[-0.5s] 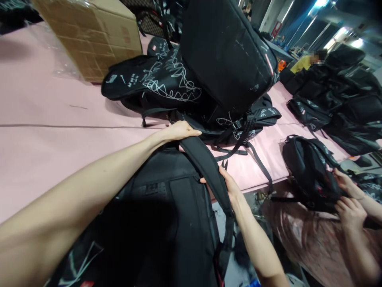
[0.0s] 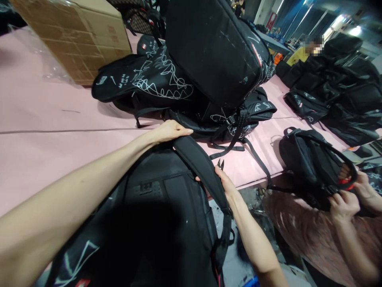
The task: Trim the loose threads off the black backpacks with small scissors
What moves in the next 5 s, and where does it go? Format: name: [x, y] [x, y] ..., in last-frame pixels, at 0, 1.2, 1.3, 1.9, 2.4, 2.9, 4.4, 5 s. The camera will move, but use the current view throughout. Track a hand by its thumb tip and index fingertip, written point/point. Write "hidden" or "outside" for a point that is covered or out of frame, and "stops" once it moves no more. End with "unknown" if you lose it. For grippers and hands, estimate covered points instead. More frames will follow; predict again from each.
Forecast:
black backpack with white scribbles: [140, 219] [149, 251] [148, 255] [141, 282] outside [135, 264] [135, 228] [139, 223]
small thread snips: [220, 166] [226, 186] [229, 197] [236, 215] [245, 219] [234, 219] [141, 147] [142, 148]
left hand: [192, 133]/[175, 136] [210, 166]/[204, 167] [211, 167]/[205, 168] [210, 170]/[206, 170] outside [42, 187]/[67, 195] [126, 149]/[128, 153] [126, 150]/[129, 153]
right hand: [214, 166]/[201, 175] [212, 198]/[213, 196] [215, 207]/[216, 204] [226, 225]/[230, 226] [232, 228]/[237, 232] [222, 228]/[228, 230] [143, 148]/[147, 146] [143, 150]/[147, 147]

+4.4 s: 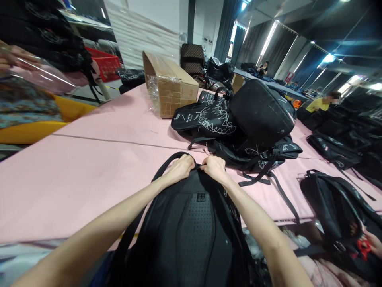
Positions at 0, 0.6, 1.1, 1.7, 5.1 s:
black backpack with white scribbles: [188, 231] [191, 228] [191, 225] [189, 225] outside
small thread snips: [201, 166] [201, 166] [201, 167] [202, 166] outside
left hand: [192, 165]/[192, 169] [191, 166]/[192, 169] [192, 166]/[192, 168] [191, 160]/[190, 164] outside
right hand: [203, 167]/[203, 166] [203, 168]/[204, 167] [203, 169]/[203, 167] [203, 168]/[203, 167] outside

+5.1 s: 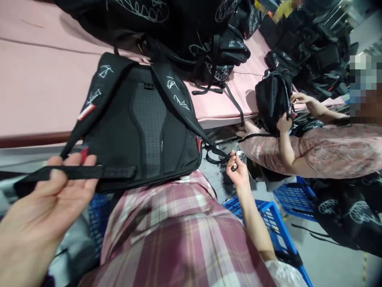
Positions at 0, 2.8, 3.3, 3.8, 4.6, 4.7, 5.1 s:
black backpack with white scribbles: [143, 124] [181, 113] [179, 110] [164, 125] [151, 132] [154, 127] [149, 123]
small thread snips: [235, 165] [202, 161] [206, 157] [224, 151] [210, 143] [209, 141] [206, 132]
left hand: [60, 168]/[57, 157] [164, 136]/[168, 139] unknown
right hand: [235, 157]/[235, 152] [187, 158]/[188, 156] [190, 158]/[193, 164] [211, 149]/[208, 150] [205, 142]/[209, 141] [203, 142]/[207, 140] [201, 133]/[206, 126]

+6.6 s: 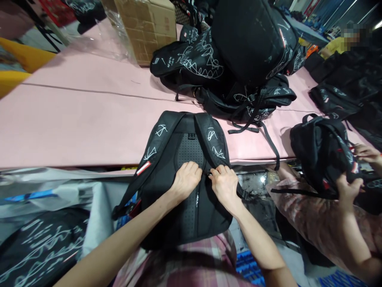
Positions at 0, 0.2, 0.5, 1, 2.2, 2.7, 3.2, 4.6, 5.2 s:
black backpack with white scribbles: [185, 179] [184, 179] [186, 178] [184, 177] [179, 181] [176, 182] [175, 180] [182, 181] [184, 184]
small thread snips: [209, 174] [207, 173] [209, 174] [206, 173] [183, 174] [160, 165] [159, 170] [201, 125] [200, 160]
left hand: [199, 172]/[197, 176] [199, 173]/[198, 175] [197, 171]/[197, 174] [180, 171]/[182, 174] [154, 168]/[155, 171] [138, 163]/[150, 159] [146, 169]/[151, 172] [183, 120]/[185, 127] [194, 135]/[189, 135]
right hand: [211, 175]/[210, 173] [210, 174]/[210, 173] [212, 174]/[211, 173] [211, 174]/[210, 173] [185, 176]/[186, 171] [162, 169]/[164, 164] [165, 171]/[165, 168] [200, 124]/[195, 124] [198, 153]/[203, 157]

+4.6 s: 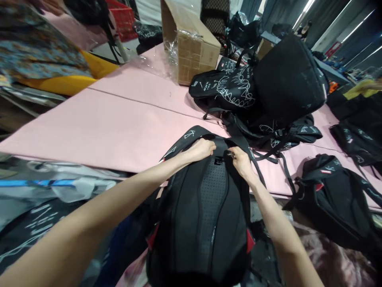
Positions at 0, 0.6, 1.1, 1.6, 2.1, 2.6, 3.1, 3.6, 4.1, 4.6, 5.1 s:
black backpack with white scribbles: [203, 211] [204, 216] [204, 220] [204, 215] [205, 215] [203, 213] [205, 216] [212, 229] [198, 242] [197, 233] [199, 221]
small thread snips: [230, 154] [224, 192] [226, 199] [224, 196] hidden hidden hidden [244, 200] hidden hidden hidden
left hand: [215, 147]/[214, 153] [219, 161]/[214, 160] [215, 176]/[217, 176] [219, 174]/[218, 178] [214, 172]/[214, 176] [213, 171]/[213, 175] [214, 159]/[213, 169] [205, 229]/[221, 231] [202, 261]/[212, 256] [208, 231]/[206, 234] [217, 195]/[221, 189]
right hand: [229, 153]/[224, 152] [224, 184]/[227, 189] [226, 192]/[224, 192] [224, 188]/[225, 190] [232, 173]/[232, 163] [222, 171]/[221, 169] [226, 166]/[224, 165] [247, 203]/[243, 194] [234, 222]/[230, 214] [230, 208]/[228, 203] [235, 181]/[232, 176]

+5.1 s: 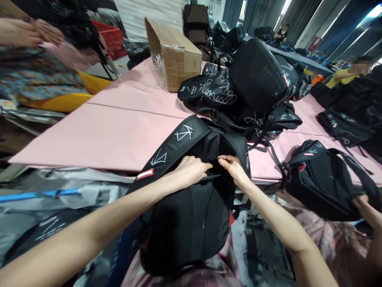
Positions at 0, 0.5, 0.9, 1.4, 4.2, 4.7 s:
black backpack with white scribbles: [190, 195] [190, 197] [189, 195] [193, 184] [189, 195] [188, 196]
left hand: [205, 174]/[208, 170] [201, 162]/[198, 165] [199, 161]/[197, 164] [168, 169]/[172, 157] [177, 140]/[185, 141] unknown
right hand: [218, 161]/[217, 159] [212, 170]/[213, 171] [208, 168]/[210, 170] [232, 179]/[232, 169] [230, 157]/[234, 161] [235, 188]/[230, 193]

